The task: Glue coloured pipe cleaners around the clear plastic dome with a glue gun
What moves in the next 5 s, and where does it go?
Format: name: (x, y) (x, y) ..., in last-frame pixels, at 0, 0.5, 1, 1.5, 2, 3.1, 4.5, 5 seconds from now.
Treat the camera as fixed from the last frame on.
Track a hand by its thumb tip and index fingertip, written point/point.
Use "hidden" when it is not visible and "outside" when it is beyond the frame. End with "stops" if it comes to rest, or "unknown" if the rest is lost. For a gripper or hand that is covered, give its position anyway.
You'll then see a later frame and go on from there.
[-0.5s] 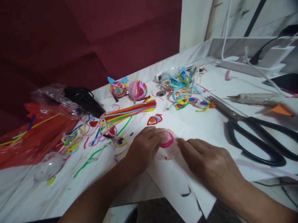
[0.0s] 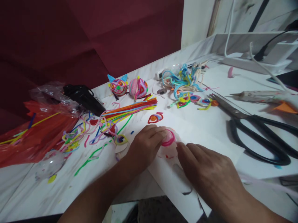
clear plastic dome with pink rings: (168, 142) (169, 142) (169, 143) (169, 142) (169, 142) (170, 139) (163, 138) (166, 140)
light pink pipe cleaner: (247, 180) (205, 174) (175, 169) hidden hidden (144, 178) (156, 177) (200, 188)
white paper sheet with decorations: (189, 161) (189, 161) (189, 161) (189, 161) (189, 161) (189, 161) (189, 161) (180, 157)
left hand: (166, 138)/(171, 135) (165, 138)/(170, 134) (165, 138)/(170, 135) (165, 138)/(170, 135) (165, 138)/(170, 134) (166, 146)/(173, 140) (154, 151)/(165, 127) (173, 160)/(164, 124)
right hand: (192, 154)/(181, 156) (182, 157)/(173, 155) (180, 158)/(171, 153) unknown

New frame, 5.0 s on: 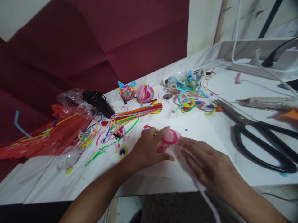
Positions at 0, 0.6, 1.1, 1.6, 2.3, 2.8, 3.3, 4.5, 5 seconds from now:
white glue gun: (278, 105) (278, 105) (278, 105) (278, 105) (278, 105) (278, 105) outside hidden hidden
light pink pipe cleaner: (198, 185) (202, 188) (180, 148) (209, 198) (197, 187) (207, 158) (210, 152) (189, 142) hidden
white paper sheet with decorations: (179, 155) (175, 155) (176, 159) (174, 161) (173, 162) (171, 159) stops
left hand: (175, 160)/(168, 127) (171, 142)/(178, 138) (171, 144)/(177, 138) (171, 145)/(173, 140) (167, 142)/(167, 142) (164, 139)/(169, 138) (164, 139)/(170, 138) (165, 141)/(169, 138) (167, 142)/(169, 137)
right hand: (187, 154)/(177, 143) (187, 155)/(176, 144) (188, 154)/(178, 144) (184, 154)/(179, 143) (181, 151)/(176, 142) (276, 124)/(268, 116) outside unknown

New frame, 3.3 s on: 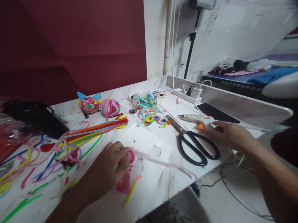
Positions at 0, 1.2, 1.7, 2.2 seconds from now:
white glue gun: (205, 123) hidden hidden (166, 166)
light pink pipe cleaner: (165, 164) (149, 159) hidden hidden

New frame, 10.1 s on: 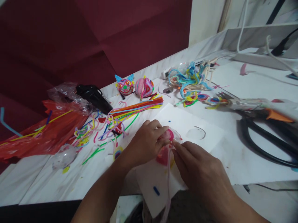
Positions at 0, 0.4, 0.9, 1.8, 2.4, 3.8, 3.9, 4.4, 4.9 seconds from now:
light pink pipe cleaner: (169, 180) (164, 177) (186, 181) (163, 177) (166, 176) (189, 176) (187, 176) (194, 171) (201, 173)
white paper sheet with decorations: (174, 159) (174, 159) (169, 165) (168, 162) (168, 162) (168, 162) (168, 162) (172, 165) (173, 165)
left hand: (170, 141)/(171, 132) (165, 149)/(169, 130) (170, 152)/(170, 132) (172, 152)/(170, 133) (167, 160)/(169, 128) (166, 146)/(167, 129) (166, 147)/(167, 129) (169, 146)/(164, 132) (175, 150)/(176, 132)
right hand: (178, 152)/(173, 151) (176, 153)/(172, 148) (180, 148)/(178, 150) (180, 158)/(172, 152) (179, 159)/(171, 145) (184, 157)/(174, 146) (184, 158)/(174, 147) (186, 152)/(176, 142) (189, 155)/(178, 144)

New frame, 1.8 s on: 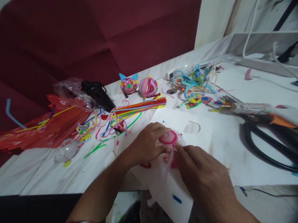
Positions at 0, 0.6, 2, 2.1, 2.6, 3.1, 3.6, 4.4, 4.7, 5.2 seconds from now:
clear plastic dome with pink rings: (169, 141) (168, 139) (169, 138) (169, 138) (171, 139) (173, 141) (172, 140) (175, 138) stops
light pink pipe cleaner: (165, 175) (168, 174) (192, 174) (189, 174) (196, 170) (203, 172) (191, 173) (183, 175) (180, 172) (179, 168)
white paper sheet with decorations: (170, 161) (170, 161) (170, 161) (170, 161) (174, 163) (176, 164) (175, 163) (175, 163) (175, 163) (177, 163)
left hand: (175, 151)/(174, 133) (169, 158)/(172, 127) (169, 145)/(171, 128) (168, 146)/(170, 128) (172, 145)/(167, 131) (178, 149)/(180, 132) (176, 146)/(180, 132) (176, 146)/(180, 139) (177, 146)/(179, 138) (183, 146)/(181, 131)
right hand: (183, 157)/(175, 151) (181, 158)/(174, 144) (187, 156)/(178, 145) (187, 157)/(177, 146) (189, 152)/(179, 141) (192, 154)/(182, 143) (189, 157)/(180, 147) (188, 160)/(179, 149) (186, 161)/(177, 150) (189, 158)/(178, 146)

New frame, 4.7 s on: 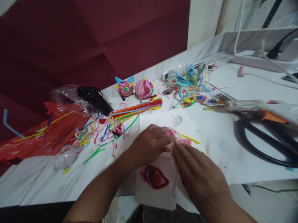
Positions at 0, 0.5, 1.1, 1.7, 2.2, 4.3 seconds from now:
white glue gun: (268, 110) (268, 110) (268, 110) (268, 110) (268, 110) (237, 158)
light pink pipe cleaner: (176, 173) (175, 169) (169, 168) (173, 169) (158, 160) (155, 162)
left hand: (173, 147)/(174, 139) (179, 147)/(176, 132) (179, 148)/(176, 133) (177, 146)/(178, 137) (174, 146)/(175, 136) (166, 144)/(169, 142)
right hand: (182, 162)/(173, 152) (185, 159)/(174, 147) (184, 161)/(174, 149) (180, 159)/(173, 148) (185, 162)/(174, 150) (235, 169)/(262, 197)

